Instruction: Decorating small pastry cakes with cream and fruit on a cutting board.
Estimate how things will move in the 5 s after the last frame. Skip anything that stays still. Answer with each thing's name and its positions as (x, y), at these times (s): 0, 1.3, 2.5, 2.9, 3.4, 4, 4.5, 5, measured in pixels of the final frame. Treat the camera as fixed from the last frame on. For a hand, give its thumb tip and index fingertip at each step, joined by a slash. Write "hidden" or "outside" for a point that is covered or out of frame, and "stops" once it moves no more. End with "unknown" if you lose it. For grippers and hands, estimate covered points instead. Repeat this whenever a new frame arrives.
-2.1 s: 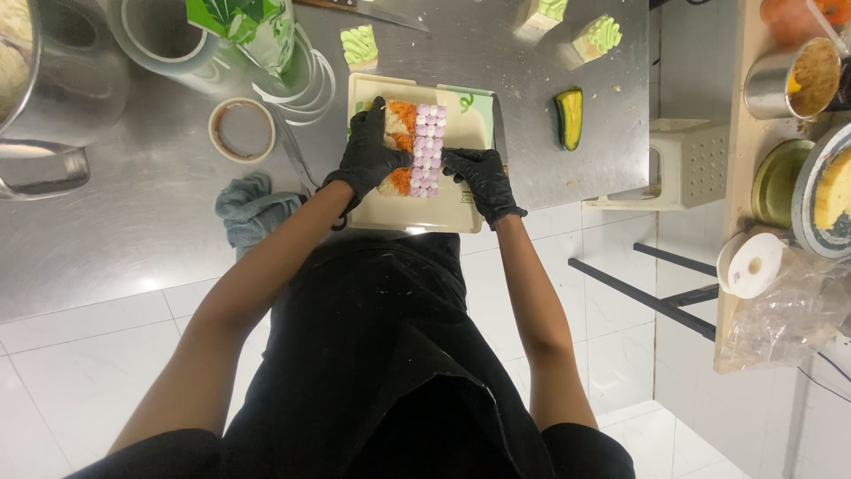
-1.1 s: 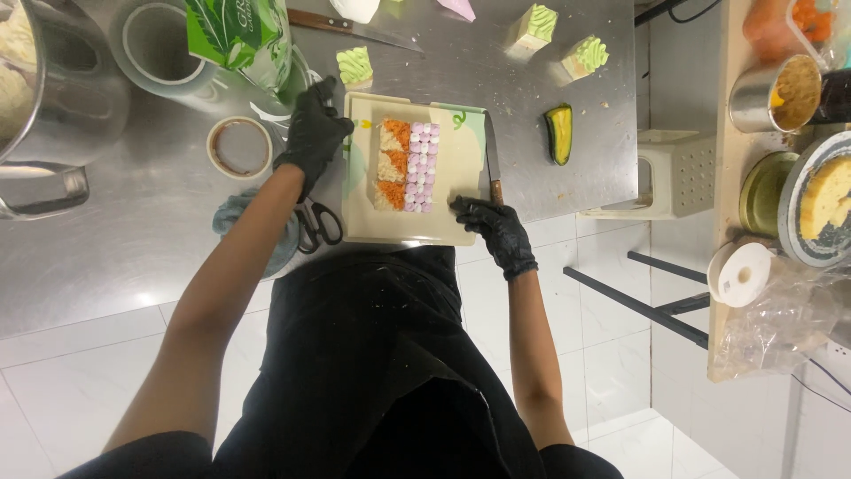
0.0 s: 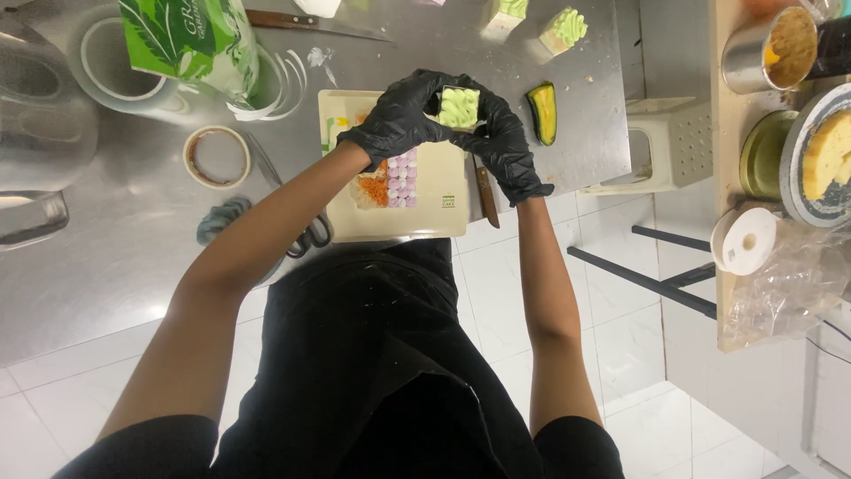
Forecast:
green frosted cake cube: (459, 108) (448, 133) (445, 136) stops
green frosted cake cube: (505, 15) (505, 15) (505, 15) (505, 15) (505, 15) (505, 15) (505, 15) (512, 32)
left hand: (456, 134)/(452, 86) (420, 96)/(432, 109) (428, 115)/(420, 108) (429, 119)/(420, 110) (423, 112)/(418, 109) (429, 117)/(420, 111) (416, 106)/(423, 105) (422, 86)/(429, 83)
right hand: (449, 137)/(466, 83) (440, 154)/(451, 110) (437, 154)/(446, 113) (438, 155)/(446, 115) (461, 156)/(461, 135) (461, 155)/(460, 136) (508, 51)/(550, 12) (495, 49)/(522, 24)

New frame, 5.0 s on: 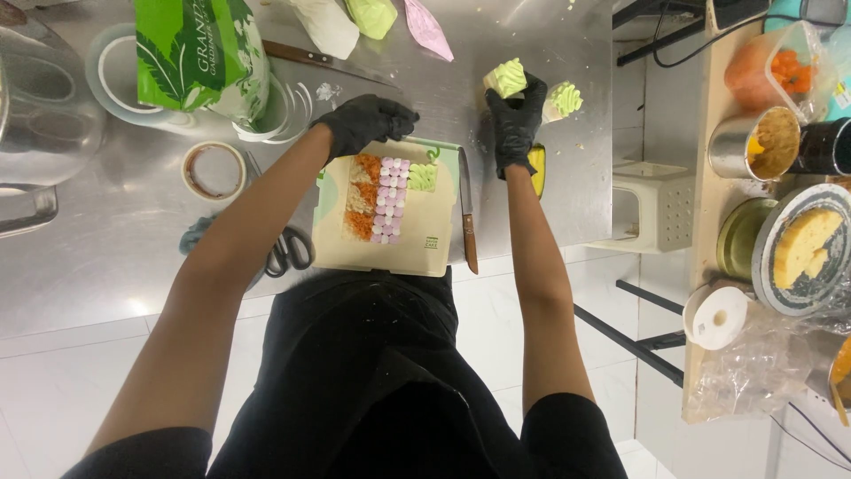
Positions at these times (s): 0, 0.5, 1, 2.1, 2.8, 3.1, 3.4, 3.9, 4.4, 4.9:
green frosted cake cube: (505, 80) (476, 195) (429, 228) stops
wooden-handled knife: (467, 213) (467, 213) (467, 213) (467, 213) (467, 213) (467, 213) (467, 213) (472, 217) (450, 282) (445, 272)
left hand: (409, 125)/(417, 122) (436, 182)/(459, 151) (355, 135)/(364, 123) (360, 144)/(364, 134) (362, 147)/(366, 135) (378, 165)/(370, 126) (406, 193)/(390, 118) (400, 182)/(380, 119) (414, 197)/(392, 124) (415, 191)/(396, 121)
right hand: (487, 95)/(515, 74) (451, 203)/(490, 191) (411, 228)/(440, 216) (414, 225)/(443, 214) (424, 230)/(444, 209) (441, 232)/(443, 214) (438, 230)/(440, 215) (486, 229)/(490, 216) (446, 312)/(454, 269) (442, 298)/(446, 255)

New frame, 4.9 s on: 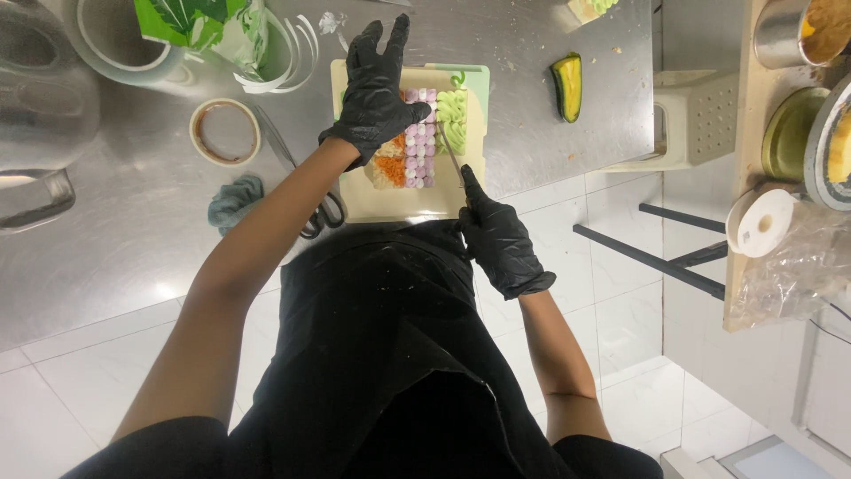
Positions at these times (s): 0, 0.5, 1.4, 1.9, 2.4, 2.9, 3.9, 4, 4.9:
green frosted cake cube: (592, 8) (592, 8) (592, 8) (592, 8) (592, 8) (592, 8) (552, 106) (523, 144) (463, 167)
wooden-handled knife: (467, 184) (466, 184) (464, 181) (476, 183) (502, 189) (520, 107) stops
left hand: (424, 108)/(399, 21) (431, 110)/(400, 20) (437, 120)/(410, 29) (441, 109)/(413, 22) (418, 92)/(393, 20) (338, 61)/(332, 31) (374, 157)/(377, 138) (419, 200)/(421, 180) (450, 218)/(442, 173)
right hand: (465, 211)/(466, 165) (465, 216)/(462, 167) (466, 209)/(459, 163) (478, 222)/(471, 166) (493, 211)/(498, 183) (520, 118)/(529, 97) (525, 147)/(565, 97) (494, 174)/(530, 129) (454, 182)/(479, 140)

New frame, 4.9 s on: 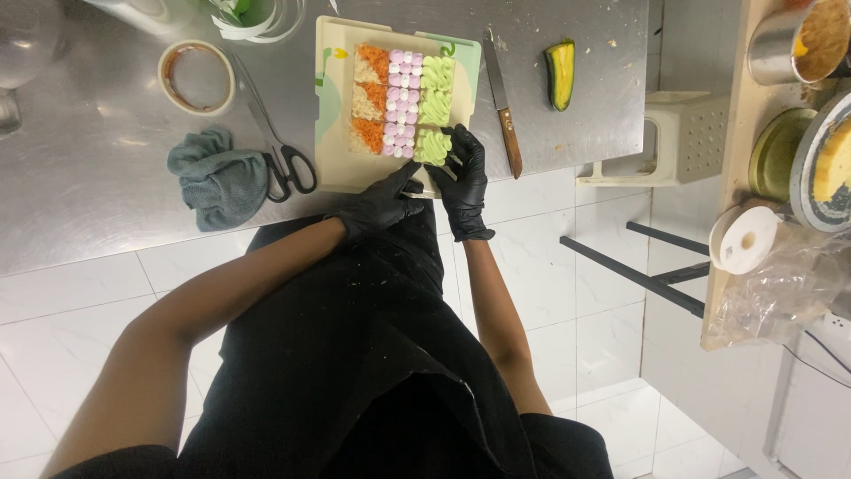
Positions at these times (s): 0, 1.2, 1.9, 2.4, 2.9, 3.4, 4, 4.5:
left hand: (419, 206)/(416, 160) (411, 168)/(422, 168) (416, 167)/(424, 175) (411, 163)/(420, 166) (407, 163)/(417, 164) (377, 194)/(377, 181) (362, 156)/(353, 121) (367, 167)/(358, 103)
right hand: (427, 169)/(455, 127) (448, 170)/(449, 159) (447, 166)/(448, 156) (444, 162)/(444, 155) (441, 163)/(440, 154) (465, 183)/(465, 172) (434, 162)/(445, 140) (457, 148)/(451, 121)

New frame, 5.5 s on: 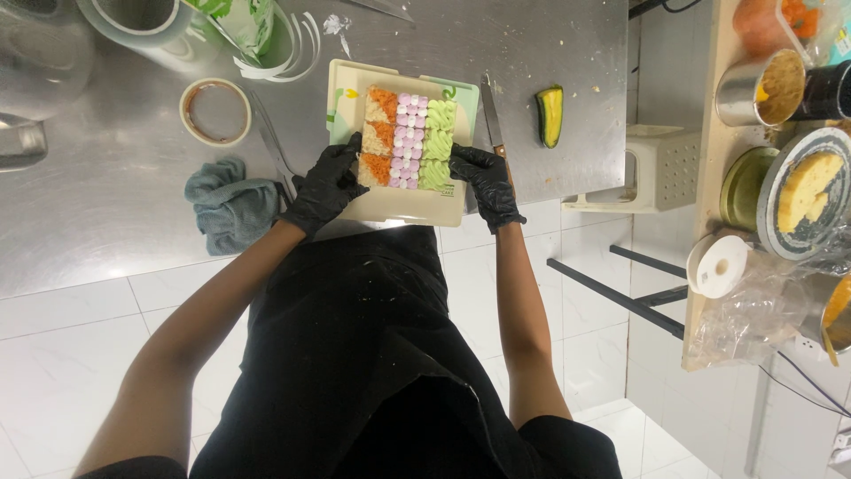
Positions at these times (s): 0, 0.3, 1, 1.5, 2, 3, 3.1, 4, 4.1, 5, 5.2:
black-handled scissors: (282, 162) (282, 162) (282, 162) (282, 162) (282, 162) (282, 159) (280, 157) (468, 79) (457, 75) (443, 63) (442, 62)
blue-grey cloth: (231, 205) (231, 205) (231, 205) (231, 205) (186, 191) (113, 181) (131, 202) (131, 202) (131, 202) hidden hidden
cream and green cake tray: (400, 144) (402, 144) (403, 143) (319, 180) stops
left hand: (367, 190)/(358, 134) (368, 193)/(358, 134) (366, 190)/(361, 156) (363, 192)/(357, 149) (198, 196)/(164, 185) (225, 200)/(155, 169) (232, 203)/(179, 177) (443, 213)/(434, 193) (452, 197)/(453, 195) (414, 168)/(421, 154) (416, 169)/(421, 155)
right hand: (454, 163)/(453, 149) (457, 165)/(455, 149) (459, 154)/(456, 141) (479, 192)/(472, 194) (407, 240)/(402, 230) (256, 128)/(260, 89) (251, 127)/(260, 90) (413, 110)/(371, 112) (404, 110)/(363, 115) (405, 119)/(361, 125) (401, 117)/(361, 127)

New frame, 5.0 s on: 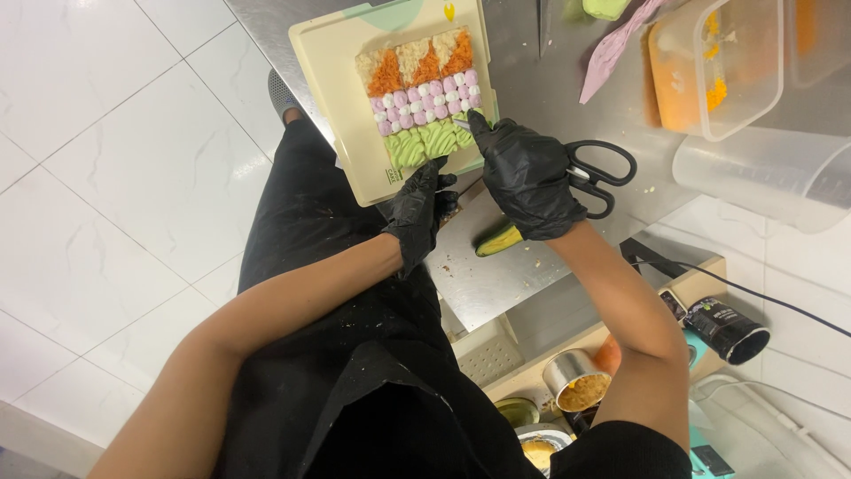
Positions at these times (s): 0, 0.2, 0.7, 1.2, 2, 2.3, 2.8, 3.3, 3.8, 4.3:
right hand: (494, 152)/(473, 113) (493, 147)/(470, 113) (487, 148)/(469, 113) (488, 152)/(471, 112) (491, 154)/(473, 113) (491, 155)/(474, 112) (491, 144)/(481, 112) (490, 147)/(477, 110) (485, 141)/(481, 113) (479, 134)/(495, 138)

